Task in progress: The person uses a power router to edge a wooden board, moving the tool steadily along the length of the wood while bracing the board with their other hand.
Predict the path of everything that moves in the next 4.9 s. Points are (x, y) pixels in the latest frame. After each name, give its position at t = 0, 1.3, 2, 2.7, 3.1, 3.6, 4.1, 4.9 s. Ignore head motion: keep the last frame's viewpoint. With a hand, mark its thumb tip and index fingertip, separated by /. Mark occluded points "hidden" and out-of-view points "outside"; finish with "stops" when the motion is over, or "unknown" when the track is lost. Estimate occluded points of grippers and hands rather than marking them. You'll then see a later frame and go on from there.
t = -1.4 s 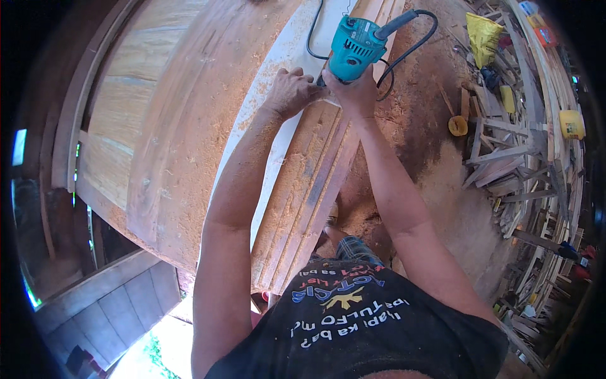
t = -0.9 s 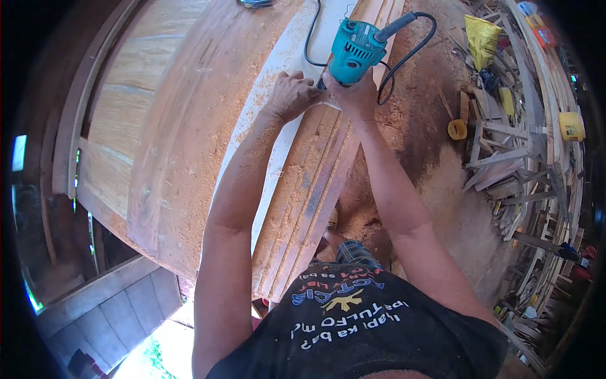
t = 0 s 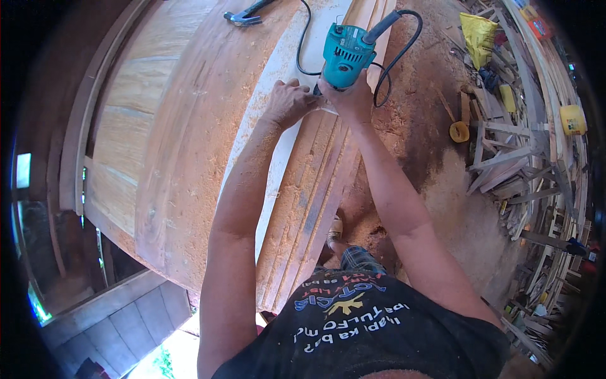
teal corded power router: (346, 60) (351, 42) (350, 34) (342, 41) (345, 39) (361, 32) (357, 29) (355, 22)
left hand: (320, 106)/(318, 99) (325, 85)/(324, 80) (323, 78)/(324, 74) (323, 81)/(322, 75) (325, 79)/(325, 74) (331, 73)/(333, 67) (333, 67)/(333, 63) (335, 60)/(334, 54)
right hand: (318, 78)/(348, 72) (325, 60)/(354, 50) (328, 51)/(355, 44) (326, 54)/(351, 49) (327, 53)/(352, 50) (335, 46)/(359, 41) (335, 41)/(358, 39) (337, 33)/(360, 30)

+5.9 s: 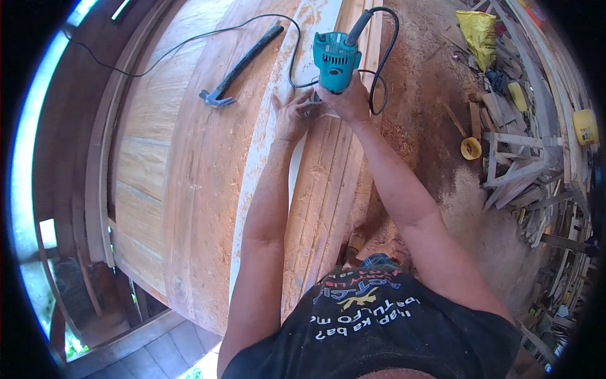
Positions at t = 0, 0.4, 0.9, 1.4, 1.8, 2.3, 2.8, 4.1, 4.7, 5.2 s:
teal corded power router: (336, 64) (336, 62) (339, 52) (340, 45) (344, 40) (343, 35) (349, 29) (355, 28) (349, 30) (347, 27)
left hand: (321, 111)/(321, 104) (322, 107)/(321, 100) (324, 99)/(324, 92) (326, 93)/(326, 85) (327, 88)/(327, 80) (329, 81)/(327, 74) (329, 76)/(329, 70) (334, 71)/(333, 65) (333, 69)/(330, 62) (331, 66)/(328, 61)
right hand: (317, 87)/(344, 72) (318, 82)/(343, 68) (320, 73)/(345, 59) (321, 66)/(345, 53) (324, 62)/(347, 49) (325, 55)/(345, 46) (328, 50)/(344, 41) (332, 45)/(351, 33) (331, 41)/(349, 34) (330, 38)/(351, 33)

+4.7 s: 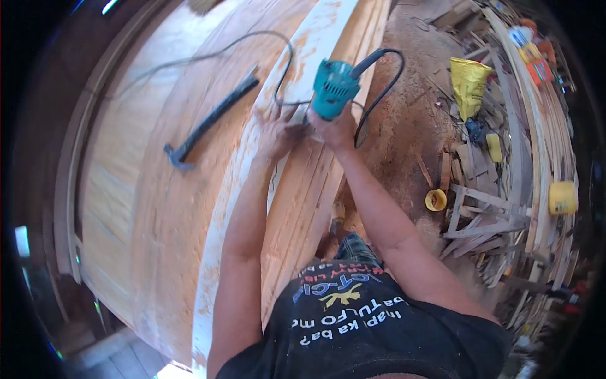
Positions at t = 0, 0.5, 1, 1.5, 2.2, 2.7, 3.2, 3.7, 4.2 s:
teal corded power router: (333, 91) (331, 86) (340, 76) (341, 74) (346, 60) (339, 65) (346, 55) (349, 50) (350, 46)
left hand: (306, 134)/(305, 123) (305, 128)/(304, 120) (309, 119)/(310, 110) (313, 113)/(315, 102) (313, 102)/(315, 93) (316, 103)/(316, 99) (320, 92)/(321, 89) (320, 88)/(324, 85) (323, 82)/(326, 80)
right hand: (310, 107)/(332, 97) (309, 103)/(334, 95) (313, 95)/(337, 85) (317, 88)/(337, 77) (320, 78)/(344, 69) (322, 79)/(344, 73) (325, 70)/(348, 64) (327, 65)/(350, 59) (330, 60)/(351, 55)

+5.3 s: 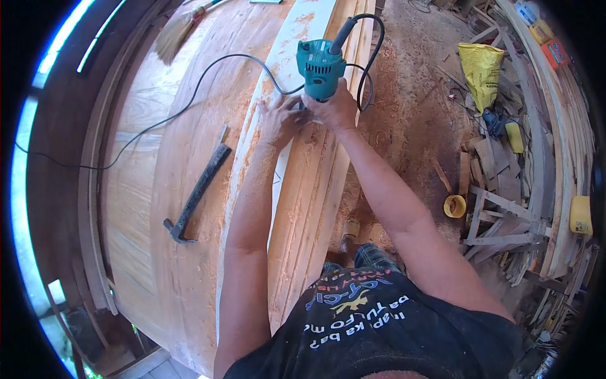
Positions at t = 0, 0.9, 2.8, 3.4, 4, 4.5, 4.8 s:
teal corded power router: (321, 72) (320, 67) (333, 45) (332, 39) (330, 30) (335, 26) (342, 21)
left hand: (307, 119)/(307, 113) (305, 112)/(306, 106) (316, 90)/(314, 84) (316, 81)/(315, 78) (317, 72)/(316, 67) (320, 67)/(320, 62) (323, 62)/(322, 57)
right hand: (302, 96)/(330, 81) (302, 89)/(328, 74) (313, 65)/(337, 56) (313, 56)/(339, 48) (314, 48)/(338, 38) (318, 43)/(341, 35) (321, 36)/(343, 30)

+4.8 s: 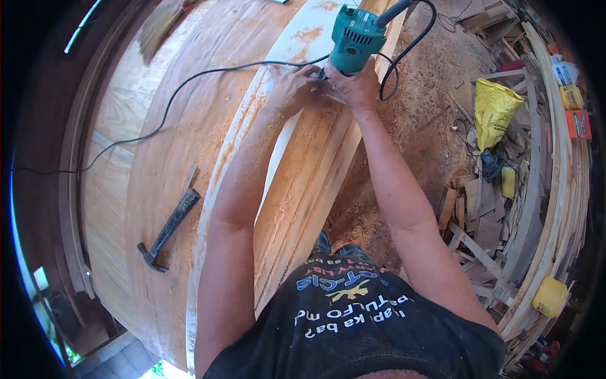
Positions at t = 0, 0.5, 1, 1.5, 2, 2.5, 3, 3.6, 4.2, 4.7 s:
teal corded power router: (354, 44) (355, 36) (358, 40) (358, 33) (364, 27) (361, 24) (362, 24) (372, 13) (375, 8) (373, 3)
left hand: (320, 90)/(320, 83) (322, 80)/(323, 74) (326, 84)/(328, 78) (326, 76)/(329, 67) (329, 67)/(332, 59) (334, 65)/(333, 57) (337, 61)/(336, 56) (344, 49)/(343, 44) (349, 41)/(347, 36) (348, 36)/(348, 32)
right hand: (323, 63)/(352, 56) (329, 53)/(354, 44) (331, 52)/(356, 46) (332, 47)/(358, 41) (339, 39)/(361, 35) (338, 37)/(361, 32) (340, 34)/(363, 31) (346, 25)/(367, 19) (352, 17)/(365, 15) (354, 12)/(366, 10)

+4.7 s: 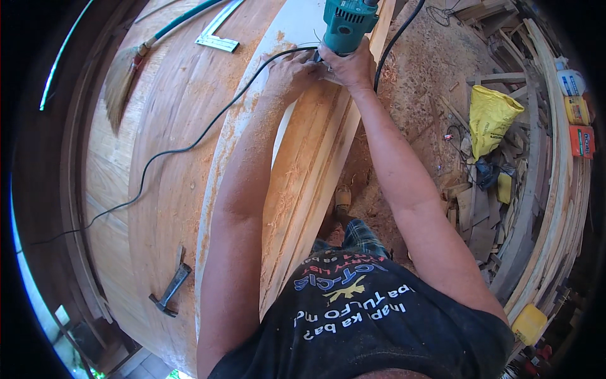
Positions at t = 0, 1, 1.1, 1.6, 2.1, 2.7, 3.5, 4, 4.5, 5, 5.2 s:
teal corded power router: (347, 27) (337, 18) (335, 18) (354, 12) (360, 6) (360, 1) (340, 1) (318, 18) (314, 18) (319, 16) (307, 26)
left hand: (319, 73)/(318, 65) (321, 61)/(321, 53) (319, 60)/(320, 52) (328, 54)/(327, 47) (335, 47)/(333, 40) (336, 40)/(334, 35) (322, 41)/(325, 33) (310, 50)/(315, 38) (310, 50)/(310, 35) (316, 43)/(317, 29) (313, 42)/(316, 30)
right hand: (321, 45)/(337, 37) (324, 32)/(346, 25) (324, 33)/(346, 25) (331, 28)/(356, 22) (336, 19)/(361, 13) (336, 13)/(361, 9) (342, 5)/(352, 2) (327, 22)/(353, 6) (333, 14)/(353, 0) (332, 13)/(355, 1) unknown

